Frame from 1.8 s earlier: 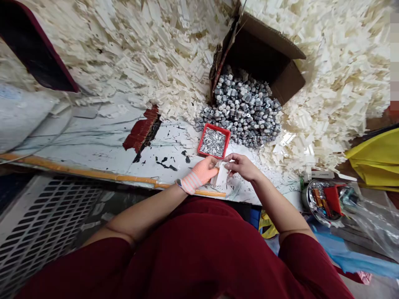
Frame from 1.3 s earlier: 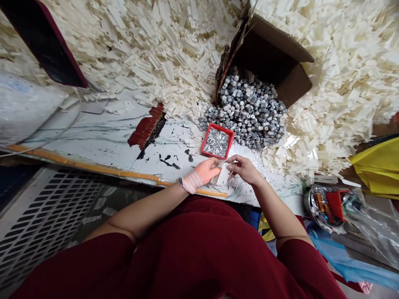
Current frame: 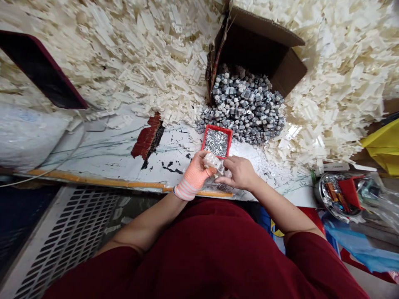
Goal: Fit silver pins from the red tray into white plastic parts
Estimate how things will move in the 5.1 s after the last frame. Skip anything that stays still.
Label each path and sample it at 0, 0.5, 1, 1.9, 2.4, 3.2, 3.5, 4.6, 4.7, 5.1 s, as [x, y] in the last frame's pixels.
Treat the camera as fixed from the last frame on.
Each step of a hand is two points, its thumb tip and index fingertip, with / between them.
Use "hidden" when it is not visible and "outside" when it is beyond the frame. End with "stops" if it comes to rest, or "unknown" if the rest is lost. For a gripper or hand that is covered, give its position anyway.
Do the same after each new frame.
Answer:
white plastic housing: [212, 163] [212, 168] [212, 169] [207, 165] [205, 168] [174, 195] hidden hidden hidden hidden
white plastic cover: [215, 162] [214, 168] [214, 169] [210, 166] [207, 168] [176, 194] hidden hidden hidden hidden
left hand: [218, 169]/[210, 155] [215, 177]/[215, 163] [218, 178]/[218, 167] [210, 169]/[208, 161] [209, 174]/[210, 167] [173, 199]/[183, 189] [182, 140]/[193, 135] [214, 155]/[212, 153] [215, 156]/[213, 155] [218, 161]/[214, 160]
right hand: [214, 180]/[224, 171] [218, 173]/[221, 170] [216, 174]/[219, 176] [206, 179]/[216, 170] [205, 182]/[208, 173] [204, 175]/[202, 168] [223, 142]/[222, 140] [218, 146]/[221, 144] [217, 149]/[221, 146] [220, 154]/[219, 153]

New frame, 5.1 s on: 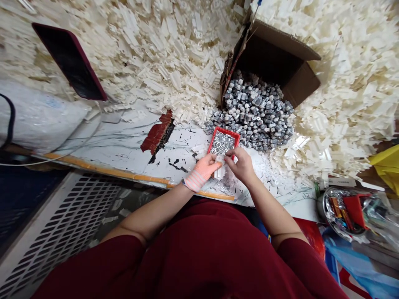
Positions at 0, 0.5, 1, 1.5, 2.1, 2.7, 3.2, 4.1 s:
white plastic housing: [219, 169] [219, 173] [218, 174] [220, 178] [219, 175] [218, 171] [219, 176] [220, 180]
left hand: [224, 163]/[220, 162] [221, 170]/[218, 167] [222, 170]/[219, 167] [223, 172]/[218, 170] [222, 171]/[217, 169] [220, 167]/[215, 165] [221, 173]/[215, 171] [224, 175]/[217, 174]
right hand: [226, 157]/[226, 156] [223, 163]/[221, 164] [224, 165]/[228, 159] [223, 168]/[226, 165] [229, 149]/[228, 146] [222, 162]/[220, 162] [225, 168]/[223, 170] [226, 170]/[224, 165]

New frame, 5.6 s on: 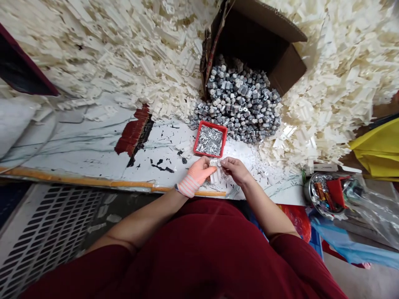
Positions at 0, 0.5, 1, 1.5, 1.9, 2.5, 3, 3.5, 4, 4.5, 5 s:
white plastic housing: [215, 172] [215, 172] [211, 172] [198, 172] [194, 171] [196, 168] [197, 166] [197, 167] [195, 166] [196, 165] [202, 167]
left hand: [219, 167]/[213, 165] [218, 167]/[212, 166] [214, 167]/[209, 164] [201, 166]/[197, 163] [196, 165]/[193, 163] [197, 164]/[194, 161] [200, 161]/[197, 157] [198, 163]/[195, 160] [196, 163]/[193, 160] [197, 160]/[195, 157] [203, 162]/[198, 161]
right hand: [220, 162]/[224, 167] [223, 157]/[225, 160] [222, 159]/[222, 162] [223, 166]/[221, 167] [219, 134]/[216, 134] [213, 136]/[212, 137] [216, 136]/[215, 137] [217, 138]/[218, 138] [205, 133]/[203, 131] [210, 135]/[209, 138] [208, 158]/[207, 160]

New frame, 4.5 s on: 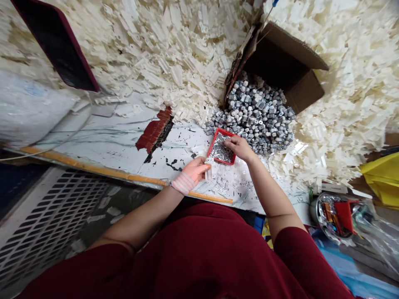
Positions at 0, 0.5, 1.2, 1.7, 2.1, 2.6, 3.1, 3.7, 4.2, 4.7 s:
white plastic housing: [210, 169] [216, 172] [219, 181] [223, 177] [222, 180] [217, 178] [216, 178] [211, 179] [211, 176] [219, 181]
left hand: [212, 165]/[210, 162] [218, 168]/[213, 166] [222, 177]/[215, 174] [226, 174]/[220, 170] [225, 178]/[221, 173] [221, 174]/[219, 171] [221, 175]/[218, 171] [215, 174]/[211, 171] [213, 172]/[214, 167] [222, 178]/[223, 174]
right hand: [225, 143]/[223, 145] [222, 164]/[221, 166] [221, 173]/[223, 177] [230, 166]/[229, 169] [225, 172]/[227, 172] [223, 170]/[223, 171] [222, 171]/[223, 171] [229, 144]/[224, 142] [220, 163]/[221, 157] [228, 169]/[229, 167]

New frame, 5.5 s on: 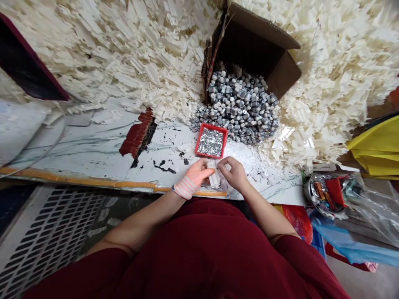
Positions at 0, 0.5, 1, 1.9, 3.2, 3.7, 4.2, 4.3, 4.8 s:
white plastic housing: [213, 175] [216, 177] [218, 176] [220, 178] [222, 178] [221, 178] [222, 181] [222, 181] [220, 178]
left hand: [217, 170]/[211, 167] [219, 172]/[213, 169] [222, 171]/[215, 168] [224, 173]/[217, 170] [225, 174]/[218, 171] [224, 172]/[219, 170] [226, 175]/[219, 171] [226, 175]/[219, 171] [225, 171]/[222, 169]
right hand: [218, 165]/[218, 168] [237, 155]/[235, 156] [240, 153]/[240, 153] [222, 171]/[221, 173] [225, 166]/[226, 168] [224, 166]/[225, 168] [250, 157]/[249, 157] [253, 156]/[252, 156] [224, 164]/[225, 166]

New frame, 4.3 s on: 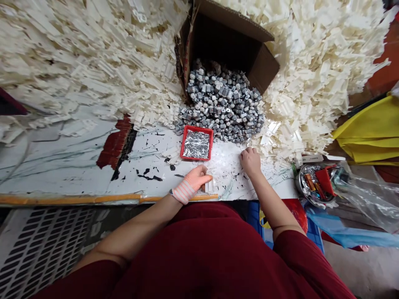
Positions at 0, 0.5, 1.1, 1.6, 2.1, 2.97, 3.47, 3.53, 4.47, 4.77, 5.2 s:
white plastic housing: [210, 184] [208, 180] [208, 185] [204, 184] [203, 184] [197, 166] [203, 174] stops
grey plastic roller: hidden hidden hidden hidden hidden [206, 162] [208, 170] [210, 172] [206, 169] [206, 169] hidden
white plastic cover: hidden hidden hidden hidden hidden hidden hidden hidden [252, 142] [210, 181] [205, 172]
left hand: [214, 177]/[207, 174] [212, 173]/[209, 172] [209, 180]/[207, 174] [205, 179]/[203, 174] [205, 179]/[201, 174] [202, 165]/[197, 161] unknown
right hand: [242, 154]/[241, 154] [210, 166]/[213, 168] [212, 160]/[214, 157] [221, 141]/[223, 138] [223, 139]/[226, 138] [205, 164]/[201, 158] [213, 165]/[212, 168] [223, 161]/[222, 163] [254, 139]/[257, 132] [210, 174]/[213, 168] [205, 173]/[210, 168]

